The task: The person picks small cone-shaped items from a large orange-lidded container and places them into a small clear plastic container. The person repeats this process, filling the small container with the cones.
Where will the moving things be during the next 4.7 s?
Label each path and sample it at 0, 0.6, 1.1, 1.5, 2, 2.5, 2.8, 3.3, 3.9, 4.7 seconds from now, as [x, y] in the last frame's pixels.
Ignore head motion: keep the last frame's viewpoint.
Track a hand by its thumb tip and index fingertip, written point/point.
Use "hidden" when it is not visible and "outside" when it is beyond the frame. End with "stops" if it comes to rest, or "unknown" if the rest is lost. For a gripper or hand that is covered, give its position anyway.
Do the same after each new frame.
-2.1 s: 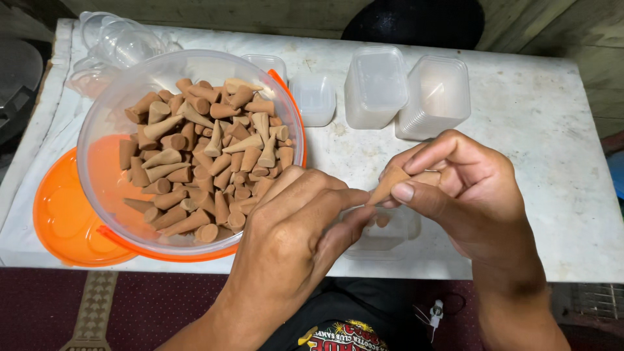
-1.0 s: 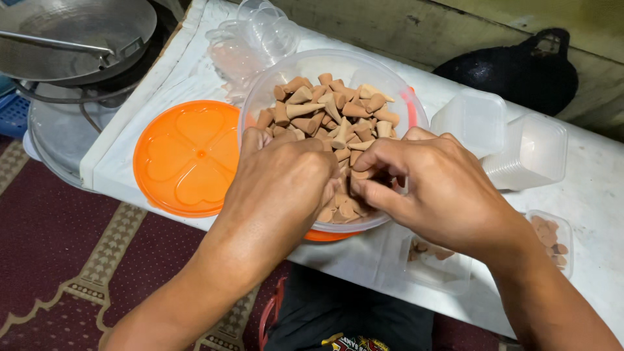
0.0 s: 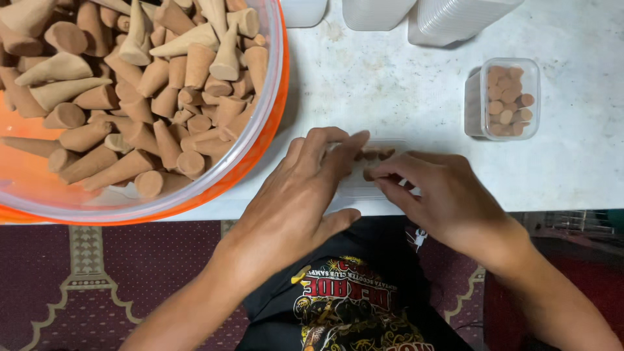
brown incense cone: hidden hidden hidden hidden hidden [131, 112] [150, 99] [434, 164] [379, 167] [380, 165]
left hand: [353, 216]/[364, 135] [353, 206]/[360, 135] [358, 228]/[347, 143] [15, 277]/outside outside outside outside/[1, 103] [358, 254]/[378, 212] [376, 203]/[361, 132] [378, 204]/[361, 132]
right hand: [377, 187]/[368, 171] [365, 180]/[370, 165] [391, 175]/[382, 164] [272, 148]/[263, 140] [146, 89]/[140, 118] [137, 115]/[154, 104] [189, 118]/[117, 63] [421, 183]/[445, 155] [385, 174]/[387, 169] [389, 174]/[390, 164]

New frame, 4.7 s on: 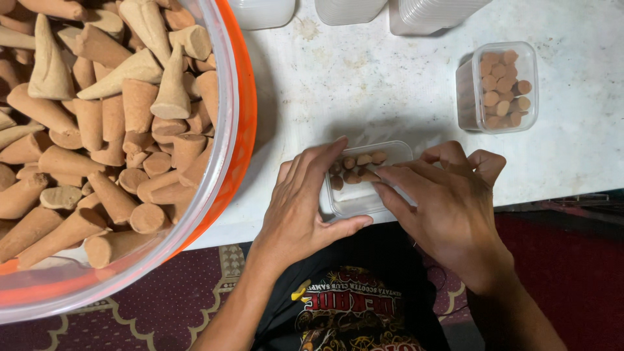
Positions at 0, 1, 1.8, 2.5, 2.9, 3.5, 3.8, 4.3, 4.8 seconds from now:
brown incense cone: hidden hidden hidden hidden outside [419, 186] [384, 180] stops
left hand: [371, 222]/[345, 144] outside outside outside outside [371, 252]/[368, 198] [362, 187]/[365, 166] [354, 189]/[366, 171] [363, 173]/[372, 171]
right hand: [380, 185]/[380, 174] [299, 210]/[279, 201] [24, 86]/outside outside/[8, 102] [26, 204]/outside [417, 194]/[420, 176] [394, 188]/[385, 176] [384, 178]/[385, 171] [395, 170]/[406, 174]

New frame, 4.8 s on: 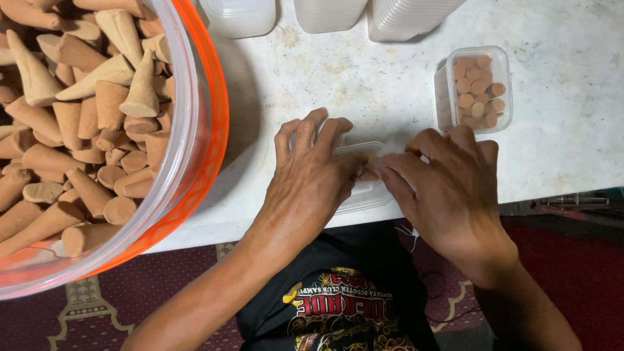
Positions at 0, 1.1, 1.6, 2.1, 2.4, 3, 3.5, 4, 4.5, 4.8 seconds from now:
brown incense cone: hidden hidden hidden hidden hidden hidden [287, 183] [338, 197] [323, 195] [322, 194]
left hand: [349, 171]/[358, 169] [305, 284]/[311, 239] outside outside outside/[9, 152] outside outside [313, 229]/[306, 162] [324, 208]/[312, 149] [324, 209]/[312, 148]
right hand: [380, 168]/[391, 172] [370, 190]/[350, 176] [142, 247]/[115, 231] [58, 178]/[61, 142] [80, 121]/[128, 125] [103, 151]/[104, 161] [243, 231]/[220, 198] [337, 208]/[332, 195] [334, 205]/[322, 199] [341, 200]/[322, 193]

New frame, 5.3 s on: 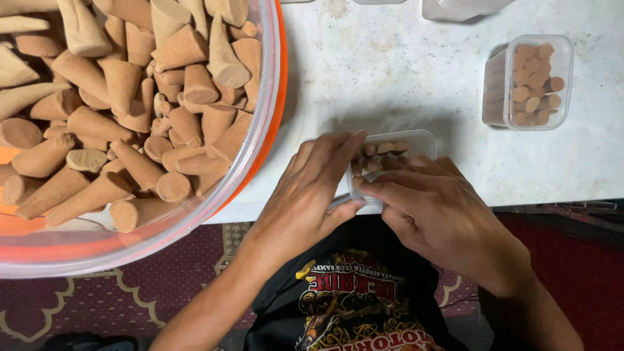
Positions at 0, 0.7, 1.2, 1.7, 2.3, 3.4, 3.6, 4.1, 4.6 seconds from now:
tan incense cone: hidden hidden hidden hidden hidden hidden hidden [307, 167] [402, 187]
left hand: [371, 204]/[363, 137] [361, 214]/[362, 140] unknown
right hand: [390, 200]/[357, 186] [398, 192]/[374, 177] [364, 188]/[345, 183] [11, 181]/outside [59, 229]/[79, 204] [64, 172]/[30, 140] [24, 163]/[2, 119] [305, 197]/[283, 138] [406, 201]/[398, 183]

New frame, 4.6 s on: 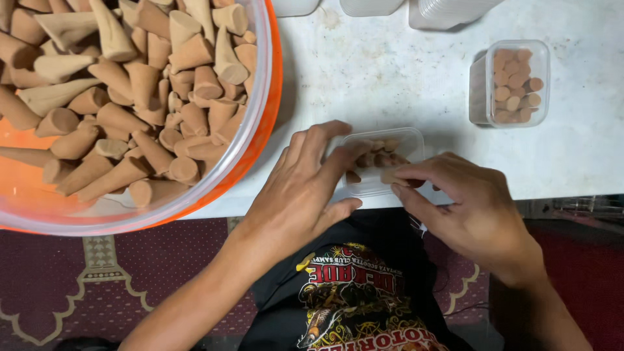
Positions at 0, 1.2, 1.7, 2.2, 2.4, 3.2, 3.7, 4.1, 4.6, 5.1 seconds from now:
brown incense cone: hidden hidden hidden hidden hidden hidden hidden hidden [130, 163] [426, 163]
left hand: [365, 202]/[360, 147] [335, 234]/[329, 156] outside outside outside outside outside outside [55, 223]/[64, 159] [401, 226]/[408, 186]
right hand: [397, 190]/[389, 174] [393, 186]/[383, 175] [201, 185]/[159, 174] [40, 206]/[44, 213] [84, 215]/[53, 210] [122, 147]/[139, 153] [157, 188]/[192, 164] [164, 173]/[170, 168] [154, 180]/[146, 159] [425, 175]/[424, 160]

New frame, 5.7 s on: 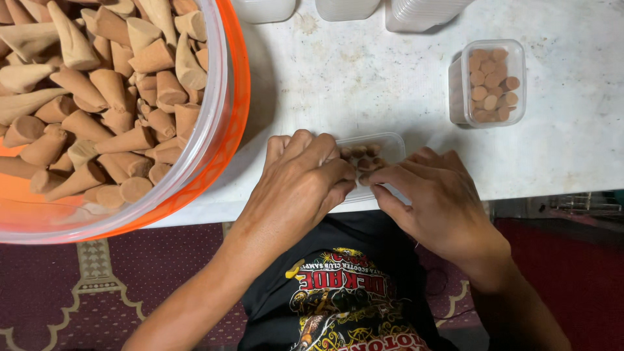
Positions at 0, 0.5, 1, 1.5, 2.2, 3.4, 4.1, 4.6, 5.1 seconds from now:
brown incense cone: hidden hidden hidden hidden hidden [40, 119] [398, 175] [388, 175] [385, 176]
left hand: [354, 185]/[352, 179] [352, 180]/[345, 172] [350, 182]/[338, 171] [257, 332]/[261, 292] outside/[7, 162] outside [367, 196]/[367, 177] [369, 175]/[369, 162] [369, 179]/[363, 167]
right hand: [379, 189]/[371, 180] [374, 174]/[378, 166] [383, 180]/[380, 172] [362, 181]/[341, 163] [104, 151]/[133, 158] [55, 148]/[60, 135] [407, 182]/[396, 166] [396, 180]/[393, 167] [396, 186]/[393, 171]

